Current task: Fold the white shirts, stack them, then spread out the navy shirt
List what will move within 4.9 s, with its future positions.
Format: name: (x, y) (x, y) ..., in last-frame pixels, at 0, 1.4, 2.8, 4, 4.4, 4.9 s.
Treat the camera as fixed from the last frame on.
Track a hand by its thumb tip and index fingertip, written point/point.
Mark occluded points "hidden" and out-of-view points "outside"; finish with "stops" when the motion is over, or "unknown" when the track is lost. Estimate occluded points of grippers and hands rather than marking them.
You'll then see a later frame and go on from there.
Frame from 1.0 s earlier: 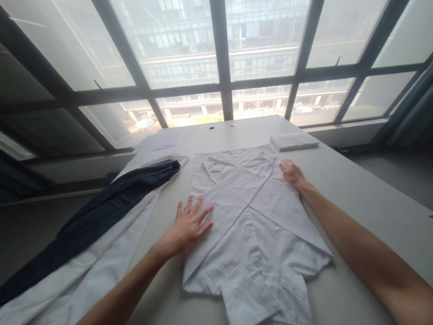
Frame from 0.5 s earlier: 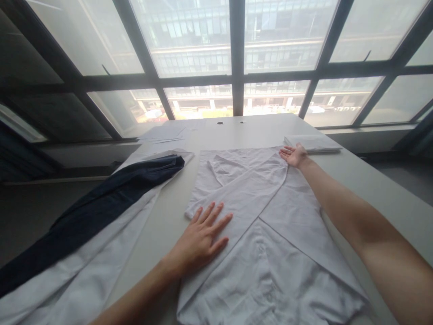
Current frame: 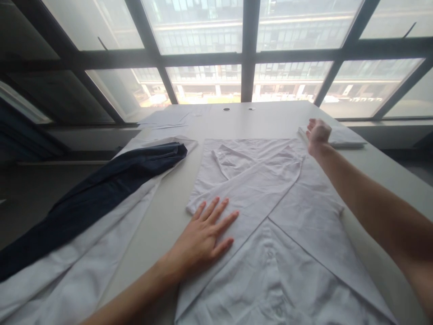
left hand: (231, 240)/(239, 213) (232, 216)/(233, 194) (228, 259)/(242, 234) (224, 216)/(226, 196) (222, 214)/(227, 195) (244, 260)/(256, 230)
right hand: (314, 122)/(304, 120) (296, 203)/(294, 186) (295, 212)/(289, 195) (339, 190)/(324, 176) (314, 204)/(306, 181) (307, 212)/(297, 192)

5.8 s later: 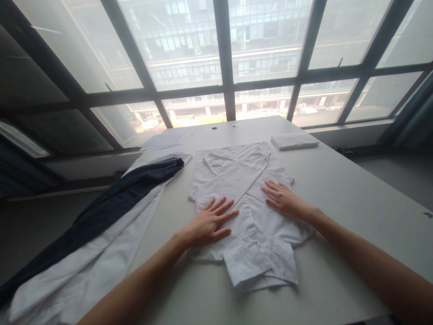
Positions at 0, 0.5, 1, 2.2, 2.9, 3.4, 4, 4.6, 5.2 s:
right hand: (266, 200)/(261, 189) (266, 200)/(261, 189) (266, 200)/(261, 189) (292, 257)/(269, 235) (304, 277)/(260, 231) (285, 237)/(258, 212) (274, 220)/(258, 207) (259, 229)/(243, 219) (249, 260)/(239, 220)

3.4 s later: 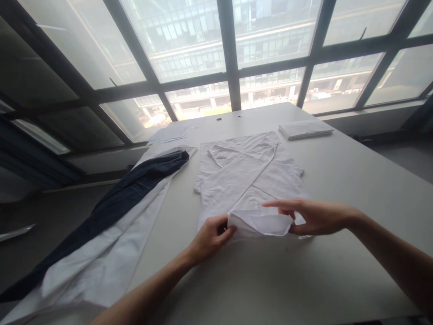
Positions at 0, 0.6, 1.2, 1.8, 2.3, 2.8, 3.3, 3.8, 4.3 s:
left hand: (239, 226)/(236, 233) (231, 225)/(235, 208) (247, 260)/(256, 227) (247, 264)/(250, 221) (246, 264)/(250, 224) (245, 253)/(254, 225) (243, 252)/(252, 225) (209, 202)/(214, 195) (214, 204)/(217, 200)
right hand: (292, 231)/(264, 205) (281, 213)/(264, 199) (264, 222)/(247, 212) (255, 252)/(244, 213) (257, 253)/(246, 212) (261, 209)/(252, 193) (261, 216)/(251, 201) (255, 228)/(264, 234) (260, 222)/(276, 228)

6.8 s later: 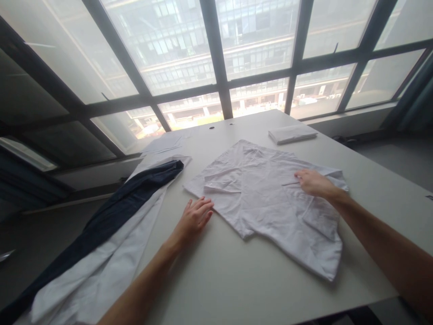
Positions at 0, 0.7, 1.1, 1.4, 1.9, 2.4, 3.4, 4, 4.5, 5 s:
white shirt: (265, 191) (266, 192) (266, 190) (267, 192) (267, 193) (267, 192) (264, 196) (265, 181) stops
left hand: (211, 212)/(215, 206) (211, 213)/(216, 199) (210, 214)/(213, 202) (209, 222)/(212, 206) (209, 224)/(212, 207) (191, 221)/(202, 206) (179, 224)/(182, 225) (187, 176)/(186, 174) (202, 177)/(201, 176) (209, 175)/(210, 169)

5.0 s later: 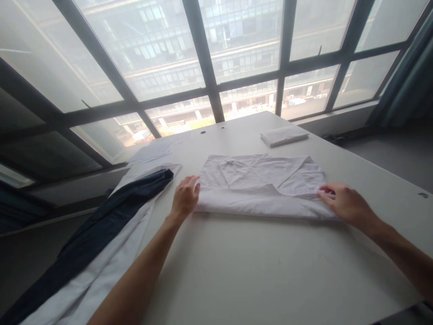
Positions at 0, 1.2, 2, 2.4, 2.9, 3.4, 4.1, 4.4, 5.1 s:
white shirt: (260, 187) (256, 188) (256, 188) (256, 188) (256, 188) (257, 190) (255, 205) stops
left hand: (201, 184)/(202, 177) (238, 208)/(240, 193) (238, 209)/(241, 196) unknown
right hand: (319, 191)/(319, 191) (251, 217)/(247, 199) (361, 167)/(341, 163) (267, 210)/(256, 199) (260, 214)/(259, 195) (262, 217)/(257, 199) (243, 209)/(234, 219) (264, 187)/(250, 197) (281, 181)/(264, 186)

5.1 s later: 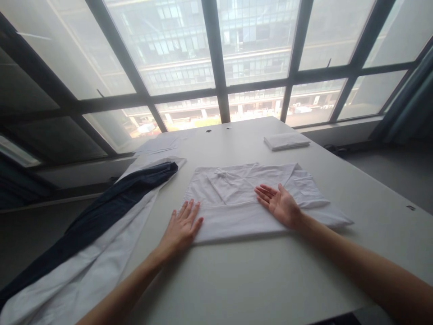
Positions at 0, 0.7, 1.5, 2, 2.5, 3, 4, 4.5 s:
left hand: (200, 218)/(198, 203) (196, 170)/(198, 164) (201, 164)/(200, 164) (192, 173)/(191, 174) (191, 202)/(195, 203) (206, 186)/(211, 180) (210, 181)/(204, 175) (245, 197)/(244, 185)
right hand: (278, 182)/(262, 186) (282, 159)/(279, 158) (283, 164)/(284, 164) (294, 171)/(292, 173) (299, 184)/(295, 188) (288, 175)/(281, 175) (249, 184)/(248, 175) (258, 172)/(254, 167)

